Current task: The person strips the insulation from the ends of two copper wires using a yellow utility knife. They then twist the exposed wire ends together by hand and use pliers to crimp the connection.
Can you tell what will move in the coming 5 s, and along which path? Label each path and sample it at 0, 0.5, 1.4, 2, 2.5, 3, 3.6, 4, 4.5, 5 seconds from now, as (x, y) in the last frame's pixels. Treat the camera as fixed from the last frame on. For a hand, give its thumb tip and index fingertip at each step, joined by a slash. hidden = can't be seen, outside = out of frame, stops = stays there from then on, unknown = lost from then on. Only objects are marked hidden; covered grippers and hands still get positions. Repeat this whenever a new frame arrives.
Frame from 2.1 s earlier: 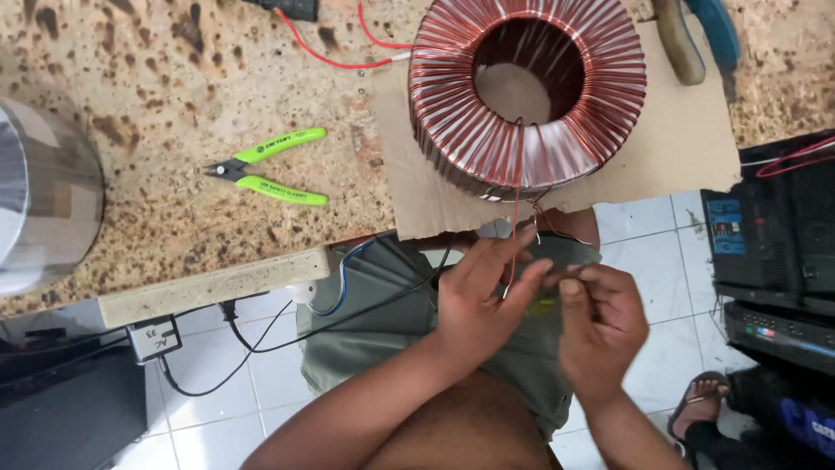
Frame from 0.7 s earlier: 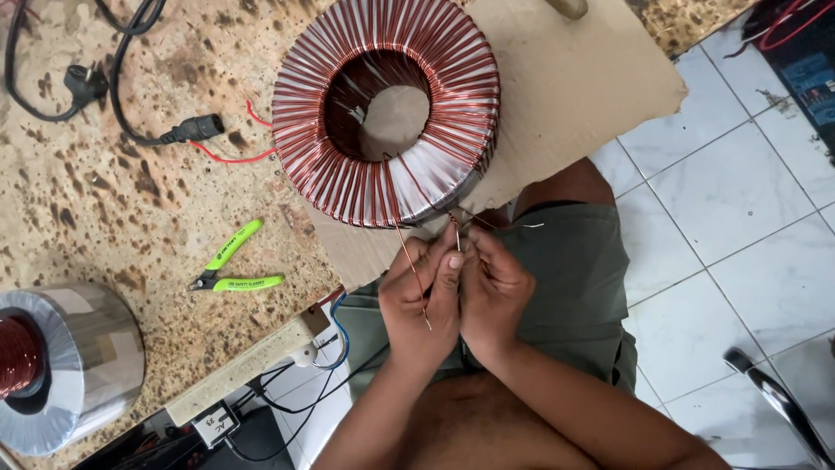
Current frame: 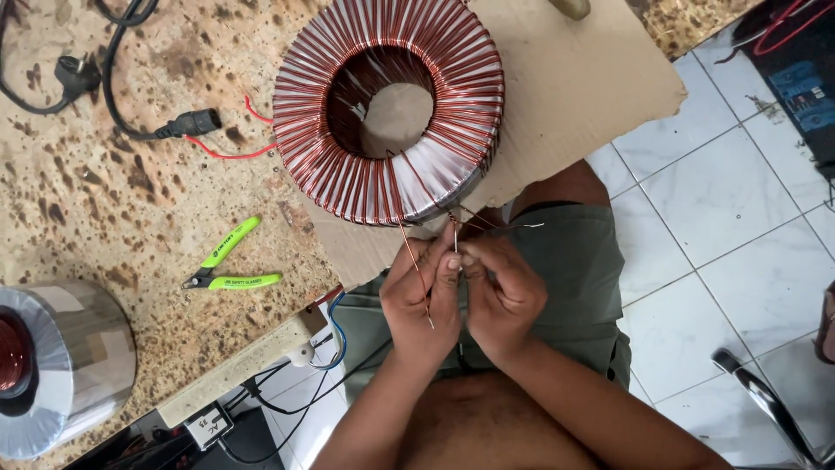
yellow utility knife: (475, 258) (523, 236) (484, 265) (504, 336) (517, 299) (485, 244) (509, 307) (468, 307) (474, 301) (483, 299)
twisted copper wire ends: (457, 227) (446, 232) (424, 236) (442, 229) (448, 228) (455, 218) (446, 227) (466, 219) stops
left hand: (454, 251)/(451, 222) (448, 259)/(439, 229) (409, 249)/(442, 293) (432, 238)/(460, 214) (443, 238)/(471, 223) (468, 229)/(472, 224) (453, 236)/(473, 232) (463, 234)/(473, 217) (469, 232)/(468, 220) (470, 238)/(472, 223)
right hand: (464, 251)/(461, 242) (484, 233)/(471, 227) (459, 231)/(458, 226) (516, 279)/(510, 289) (515, 297)/(506, 274) (480, 242)/(461, 222) (538, 276)/(556, 230) (460, 267)/(481, 211) (472, 264)/(489, 207) (478, 275)/(499, 215)

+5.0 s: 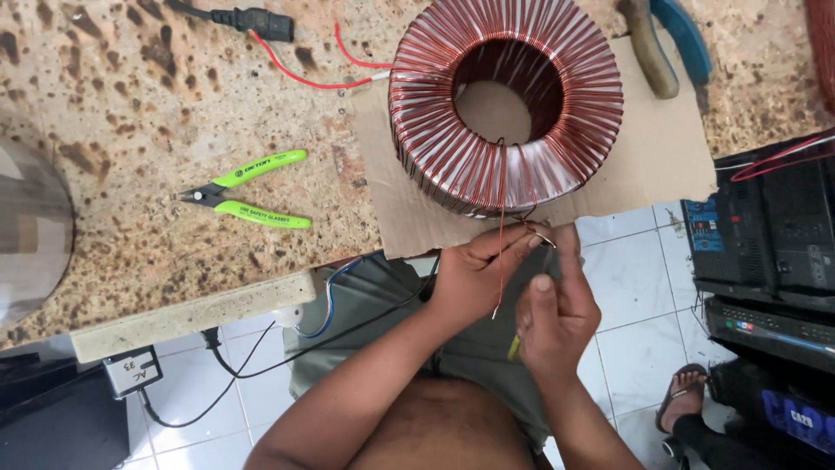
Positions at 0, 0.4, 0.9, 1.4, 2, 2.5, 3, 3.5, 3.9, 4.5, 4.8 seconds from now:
yellow utility knife: (532, 303) (541, 329) (533, 300) (550, 322) (610, 288) (653, 214) (665, 232) (587, 323) (523, 272) (513, 268) (543, 275)
left hand: (533, 243)/(540, 230) (539, 241)/(550, 228) (518, 220)/(513, 279) (531, 226)/(549, 218) (523, 225)/(546, 225) (526, 228)/(540, 229) (524, 228)/(540, 231) (560, 249)/(525, 229) (537, 249)/(547, 223) (529, 251)/(543, 223) (526, 253)/(541, 222)
right hand: (540, 279)/(569, 232) (586, 304)/(626, 278) (536, 268)/(565, 209) (580, 295)/(631, 246) (632, 275)/(610, 251) (533, 260)/(608, 246) (538, 303)/(593, 292) (612, 293)/(614, 270) (526, 283)/(515, 262) (505, 259)/(491, 255) (521, 269)/(507, 268)

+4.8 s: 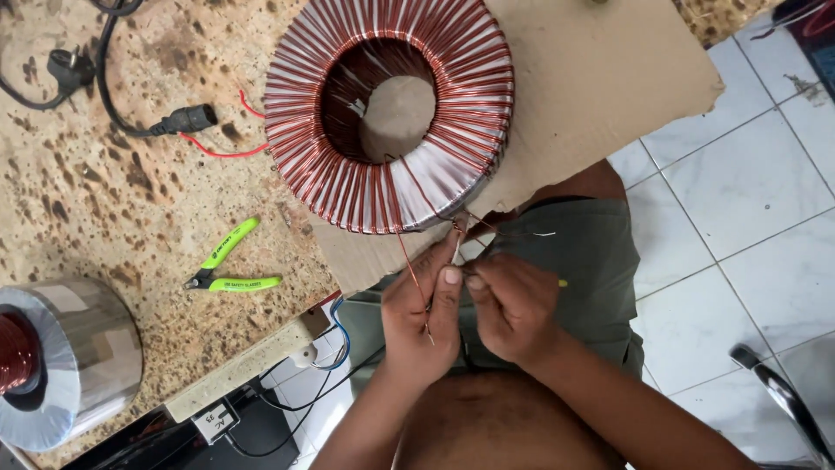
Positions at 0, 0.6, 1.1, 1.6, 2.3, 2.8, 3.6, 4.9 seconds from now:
yellow utility knife: (502, 272) (557, 260) (548, 239) (540, 250) (506, 268) (519, 297) (499, 258) (480, 301)
twisted copper wire ends: (459, 235) (436, 239) (436, 240) (431, 236) (449, 242) (443, 242) (438, 254) (466, 230)
left hand: (450, 265)/(458, 227) (441, 271)/(428, 302) (445, 267)/(432, 303) (427, 258)/(441, 275) (433, 243)/(472, 268) (440, 256)/(463, 256) (432, 269)/(442, 272) (454, 251)/(462, 244)
right hand: (475, 272)/(460, 274) (484, 256)/(451, 252) (455, 246)/(456, 242) (507, 235)/(505, 219) (453, 246)/(445, 236) (503, 288)/(508, 229) (466, 246)/(451, 228) (469, 264)/(470, 220)

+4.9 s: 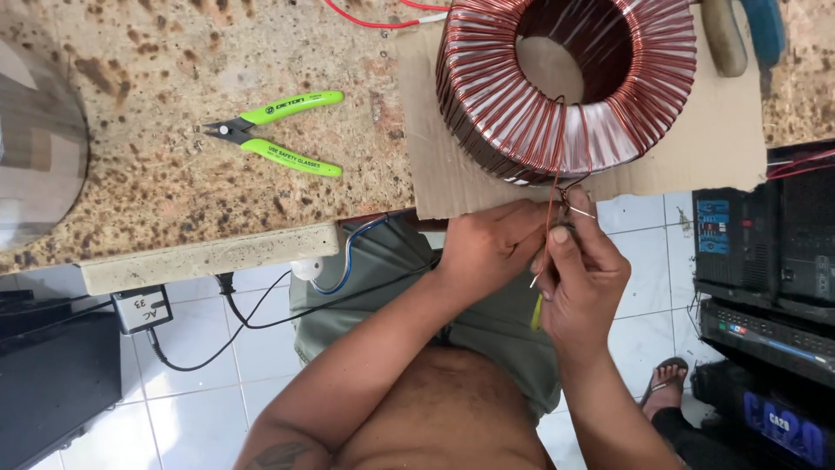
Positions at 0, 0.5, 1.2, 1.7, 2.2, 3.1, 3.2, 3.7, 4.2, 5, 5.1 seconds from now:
yellow utility knife: (551, 272) (534, 280) (537, 278) (664, 247) (687, 190) (663, 247) (641, 255) (607, 231) (584, 330) (657, 207) (657, 202)
left hand: (542, 220)/(558, 216) (543, 222)/(562, 216) (547, 218)/(562, 212) (591, 216)/(568, 268) (578, 223)/(544, 264) (588, 210)/(568, 229) (595, 212)/(568, 215) (570, 221)/(561, 231) (581, 222)/(588, 240) (582, 222)/(578, 226) (585, 223)/(579, 224)
right hand: (556, 236)/(577, 198) (563, 247)/(594, 206) (573, 229)/(584, 197) (667, 241)/(668, 212) (623, 187)/(586, 198) (663, 240)/(666, 220) (650, 248)/(632, 220) (580, 200)/(569, 225) (654, 300)/(584, 306) (598, 194)/(590, 200) (600, 190)/(587, 198)

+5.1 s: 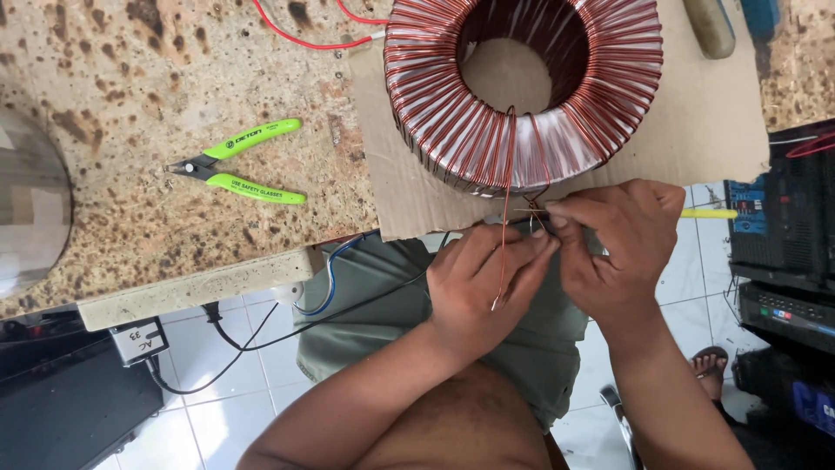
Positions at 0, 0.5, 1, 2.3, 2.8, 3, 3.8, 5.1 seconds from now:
yellow utility knife: (626, 213) (634, 209) (628, 214) (584, 241) (638, 218) (651, 226) (663, 224) (536, 236)
left hand: (548, 239)/(540, 242) (543, 246)/(532, 253) (545, 248)/(533, 257) (516, 239)/(505, 224) (543, 241)/(556, 230) (541, 245)/(553, 244) (544, 248)/(542, 210) (525, 243)/(520, 248)
right hand: (566, 202)/(552, 211) (561, 214)/(542, 232) (559, 229)/(553, 241) (561, 232)/(546, 221) (564, 210)/(550, 204) (571, 218)/(542, 229) (607, 212)/(566, 222) (542, 238)/(546, 223)

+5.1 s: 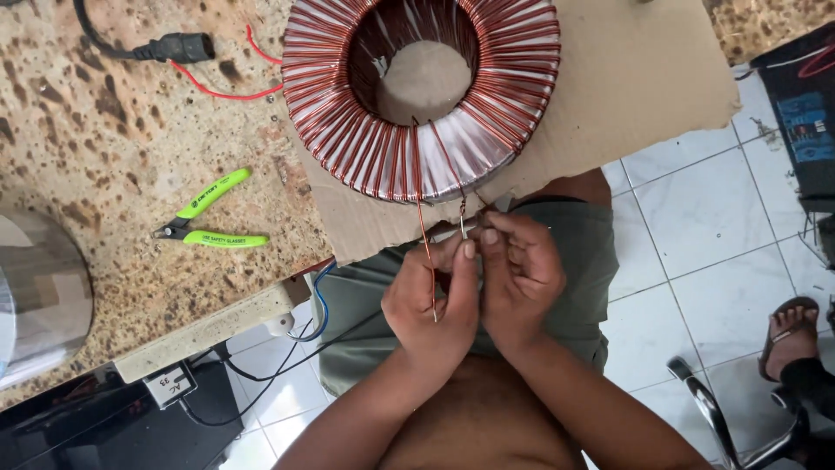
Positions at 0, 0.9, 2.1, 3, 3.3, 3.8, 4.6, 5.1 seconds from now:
yellow utility knife: (485, 232) (490, 233) (532, 239) (538, 247) (486, 329) (516, 272) (502, 259) (471, 293)
left hand: (463, 245)/(459, 250) (455, 245)/(458, 249) (478, 248)/(455, 218) (450, 240)/(462, 240) (445, 245)/(451, 234) (445, 242)/(458, 232) (457, 229)/(468, 223) (457, 236)/(473, 242)
right hand: (491, 233)/(493, 217) (482, 232)/(473, 224) (484, 230)/(460, 242) (492, 215)/(487, 221) (499, 318)/(506, 314) (511, 271)/(521, 236) (495, 246)/(510, 209) (476, 257)/(493, 214)

